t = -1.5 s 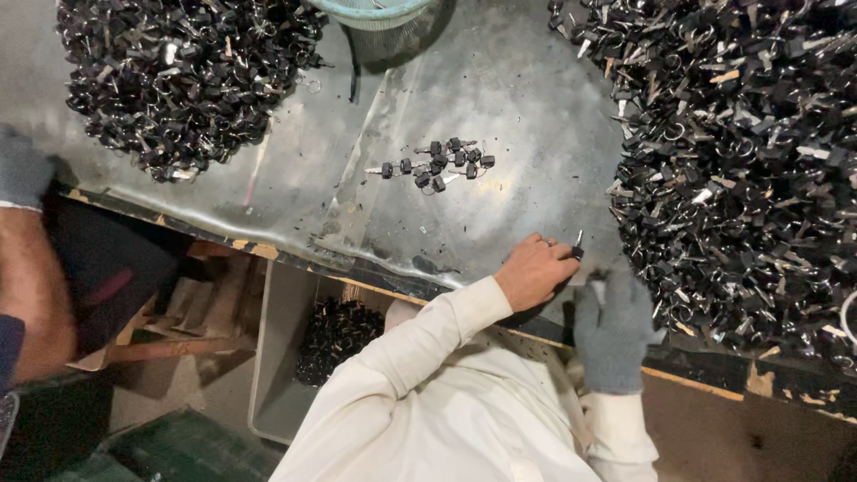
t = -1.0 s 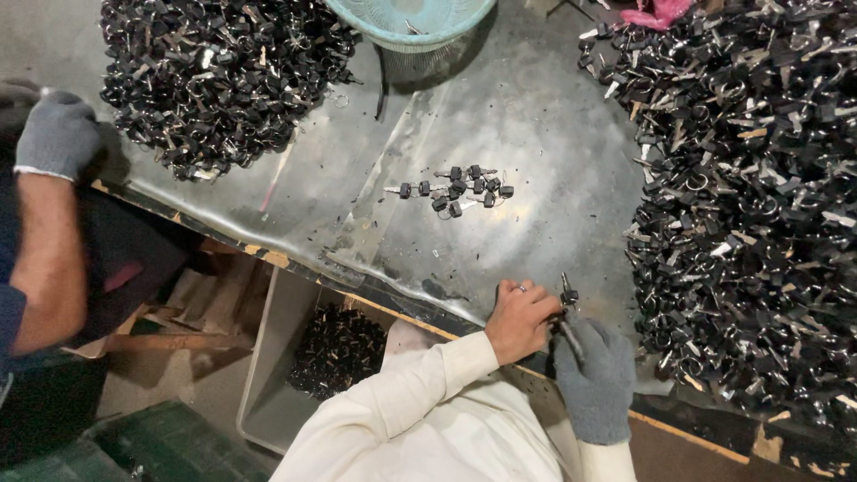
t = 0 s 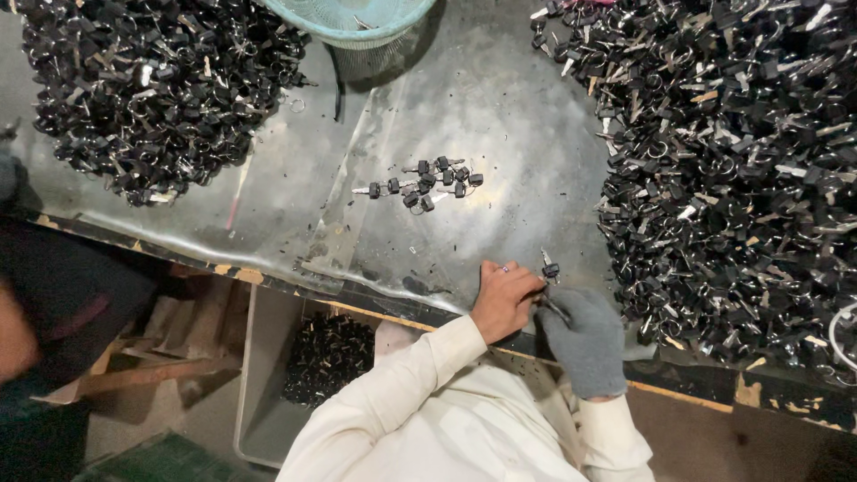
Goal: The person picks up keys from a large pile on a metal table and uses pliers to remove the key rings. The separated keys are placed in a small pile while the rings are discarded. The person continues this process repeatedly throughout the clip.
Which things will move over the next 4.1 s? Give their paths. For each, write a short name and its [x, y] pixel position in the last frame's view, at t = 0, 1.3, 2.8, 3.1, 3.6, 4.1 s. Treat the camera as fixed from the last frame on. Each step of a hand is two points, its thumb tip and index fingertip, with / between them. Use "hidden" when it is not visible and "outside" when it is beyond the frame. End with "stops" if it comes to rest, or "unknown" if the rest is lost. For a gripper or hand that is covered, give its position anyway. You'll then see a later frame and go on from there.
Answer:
small metal hand tool: [556, 309] [548, 312] hidden [534, 316] [531, 297] [533, 299]
pair of black-headed keys on a ring: [548, 276] [530, 273] [533, 264] [523, 261] [518, 273] [517, 272]
left hand: [527, 295]/[540, 286] [513, 282]/[513, 244] [514, 266]/[525, 257] [522, 276]/[519, 261] [500, 286]/[505, 280] [500, 282]/[501, 264]
right hand: [546, 303]/[550, 285] [542, 314]/[554, 292] [561, 278]/[565, 265] [531, 323]/[542, 300] [527, 302]/[540, 280] [523, 301]/[533, 282]

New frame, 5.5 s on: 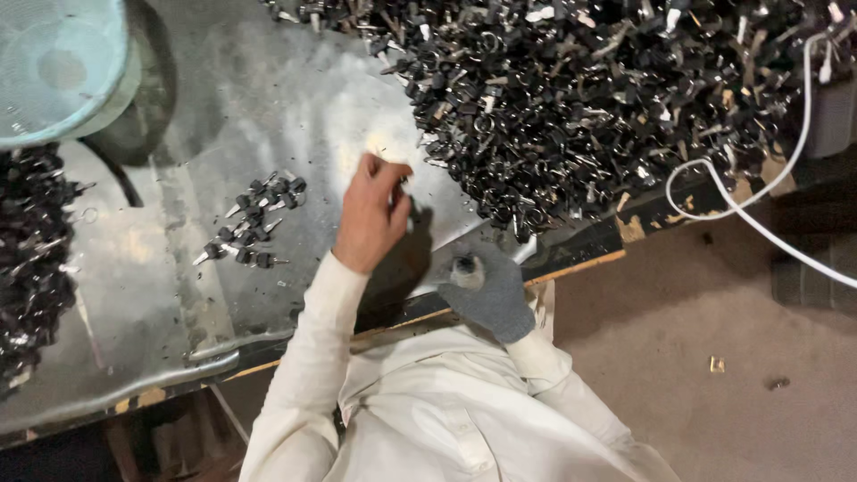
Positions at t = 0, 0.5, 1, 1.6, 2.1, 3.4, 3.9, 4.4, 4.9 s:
small metal hand tool: [428, 285] [443, 255] [413, 266] [415, 266] [401, 265] [401, 286] [402, 278] [423, 245] [401, 276]
pair of black-headed keys on a ring: [400, 183] [428, 246] [396, 243] [391, 243] [399, 231] [385, 246] [379, 257] [387, 222] [389, 249]
left hand: [401, 198]/[403, 178] [411, 278]/[424, 257] [398, 266]/[400, 255] [395, 262]/[393, 253] [391, 265]/[396, 236] [382, 266]/[370, 252] [414, 303]/[375, 273] [397, 235]/[386, 228] [390, 271]/[390, 270]
right hand: [442, 287]/[454, 248] [430, 263]/[435, 213] [408, 269]/[401, 245] [404, 267]/[402, 246] [406, 267]/[397, 247] [408, 295]/[403, 276] [407, 273]/[401, 258] [439, 244]/[436, 227] [405, 284]/[399, 264]

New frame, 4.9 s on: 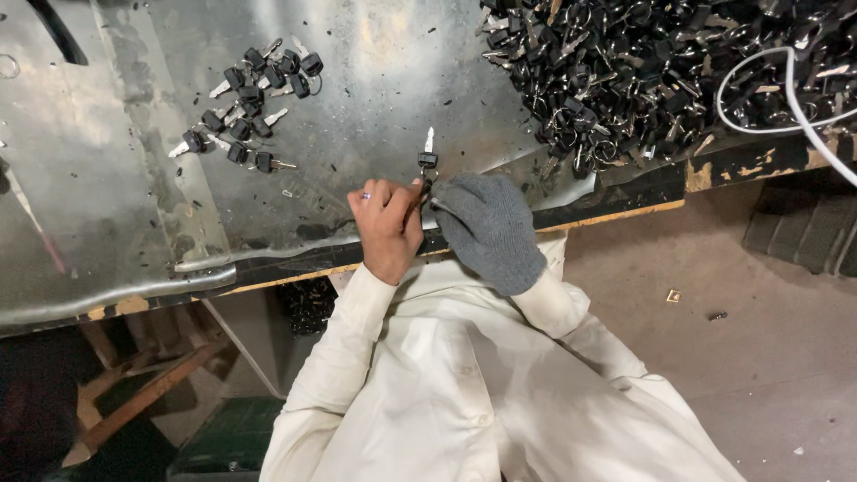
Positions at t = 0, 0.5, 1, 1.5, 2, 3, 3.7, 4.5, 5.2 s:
small metal hand tool: [439, 205] [444, 201] [450, 201] [451, 202] [451, 203] hidden [484, 211] [472, 203] [461, 196]
pair of black-headed keys on a ring: [427, 167] [424, 167] [425, 163] [421, 168] [421, 170] [420, 179] [248, 36] stops
pair of black-headed keys on a ring: hidden hidden hidden hidden hidden hidden hidden [453, 222] [442, 162]
left hand: [416, 192]/[418, 192] [413, 191]/[416, 194] [416, 186]/[415, 185] [400, 207]/[412, 174] [406, 192]/[407, 176] [416, 219]/[407, 192] [518, 49]/[518, 56] [456, 231]/[448, 217] [426, 187]/[430, 182]
right hand: [442, 215]/[439, 189] [440, 202]/[432, 178] [438, 207]/[436, 182] [437, 222]/[429, 193] [441, 207]/[436, 184] [433, 226]/[423, 198] [485, 219]/[510, 171] [459, 240]/[468, 192] [457, 204]/[458, 178]

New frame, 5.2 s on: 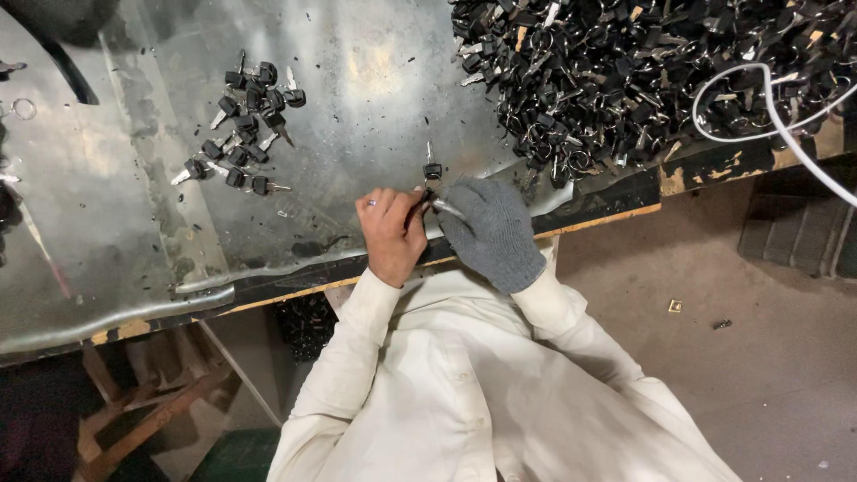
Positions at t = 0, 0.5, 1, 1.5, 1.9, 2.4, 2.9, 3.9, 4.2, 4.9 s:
small metal hand tool: [447, 209] [446, 202] [430, 202] [423, 222] [439, 217] [438, 194] [419, 218] [424, 200] [415, 211] [414, 214]
pair of black-headed keys on a ring: [430, 179] [426, 169] [423, 164] [411, 186] [408, 199] [402, 170] [389, 183] [403, 172] stops
left hand: [416, 203]/[419, 198] [413, 193]/[411, 190] [408, 196]/[409, 171] [408, 214]/[389, 184] [416, 235]/[395, 192] [388, 182]/[385, 153] [389, 199]/[386, 193] [393, 195]/[390, 190] [393, 200]/[394, 194] [392, 210]/[373, 184]
right hand: [444, 216]/[444, 192] [438, 207]/[442, 185] [428, 204]/[424, 182] [424, 229]/[417, 201] [431, 220]/[432, 198] [447, 191]/[443, 171] [422, 223]/[418, 196] [412, 211]/[410, 183] [408, 215]/[404, 195] [403, 214]/[398, 191]

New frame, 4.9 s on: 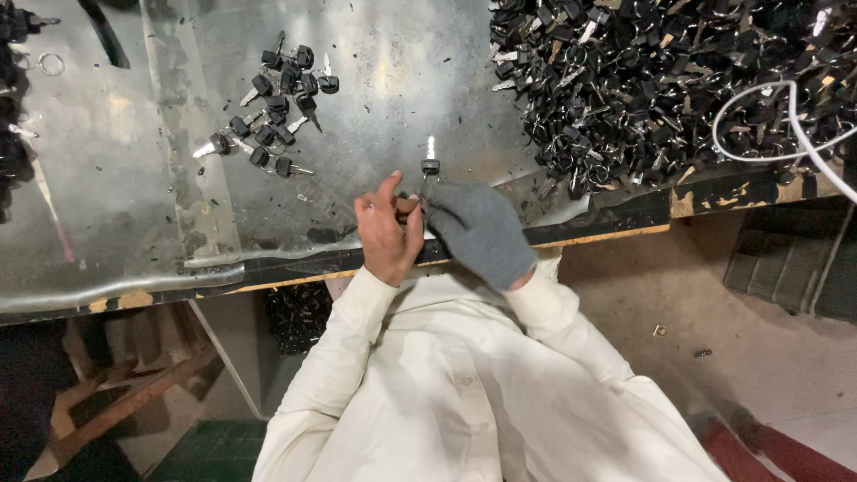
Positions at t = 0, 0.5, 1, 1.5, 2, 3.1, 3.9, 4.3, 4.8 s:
small metal hand tool: [443, 210] [442, 217] [442, 223] [441, 229] [458, 190] hidden [477, 234] [470, 205] [474, 213]
pair of black-headed keys on a ring: [428, 174] [417, 191] [420, 191] [420, 178] [433, 193] [269, 94] stops
pair of black-headed keys on a ring: hidden hidden hidden hidden hidden [498, 227] [451, 193] [440, 196] [473, 221]
left hand: [416, 207]/[402, 179] [410, 218]/[396, 189] [396, 197]/[406, 175] [410, 209]/[387, 171] [414, 212]/[408, 194] [496, 240]/[504, 222] [438, 196]/[436, 174] [428, 201]/[427, 185] [450, 228]/[466, 209]
right hand: [432, 210]/[429, 187] [426, 229]/[420, 204] [435, 238]/[428, 220] [444, 239]/[443, 215] [475, 198]/[460, 177] [475, 244]/[491, 204] [477, 238]/[484, 198] [466, 212]/[469, 185] [467, 244]/[486, 177]

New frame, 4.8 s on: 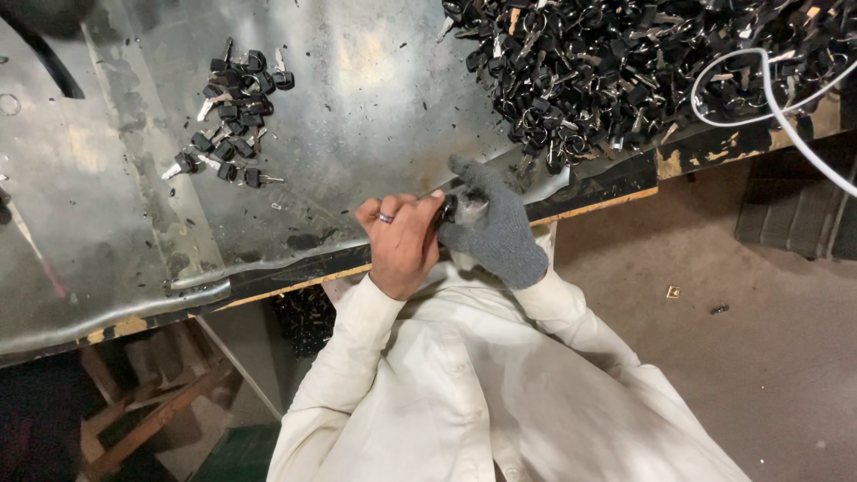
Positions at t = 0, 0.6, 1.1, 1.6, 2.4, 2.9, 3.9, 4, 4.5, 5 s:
small metal hand tool: [447, 200] [453, 209] [435, 203] [447, 195] [439, 191] hidden hidden hidden [435, 213] [412, 208]
pair of black-headed keys on a ring: [447, 208] [421, 163] [424, 166] [426, 163] [422, 161] [411, 181] [437, 234] [447, 236] [416, 183] [406, 177]
left hand: [424, 217]/[435, 197] [413, 190]/[412, 180] [407, 197]/[417, 191] [414, 186]/[414, 180] [411, 194]/[400, 171] [407, 212]/[391, 188] [429, 246]/[431, 228] [441, 250]/[442, 232] [404, 192]/[398, 186] [394, 197]/[395, 195]
right hand: [445, 232]/[456, 161] [445, 220]/[453, 184] [431, 201]/[429, 176] [437, 198]/[436, 177] [428, 194]/[421, 169] [418, 222]/[412, 193] [437, 256]/[448, 219] [438, 253]/[445, 215] [428, 220]/[434, 183] [408, 208]/[401, 183]

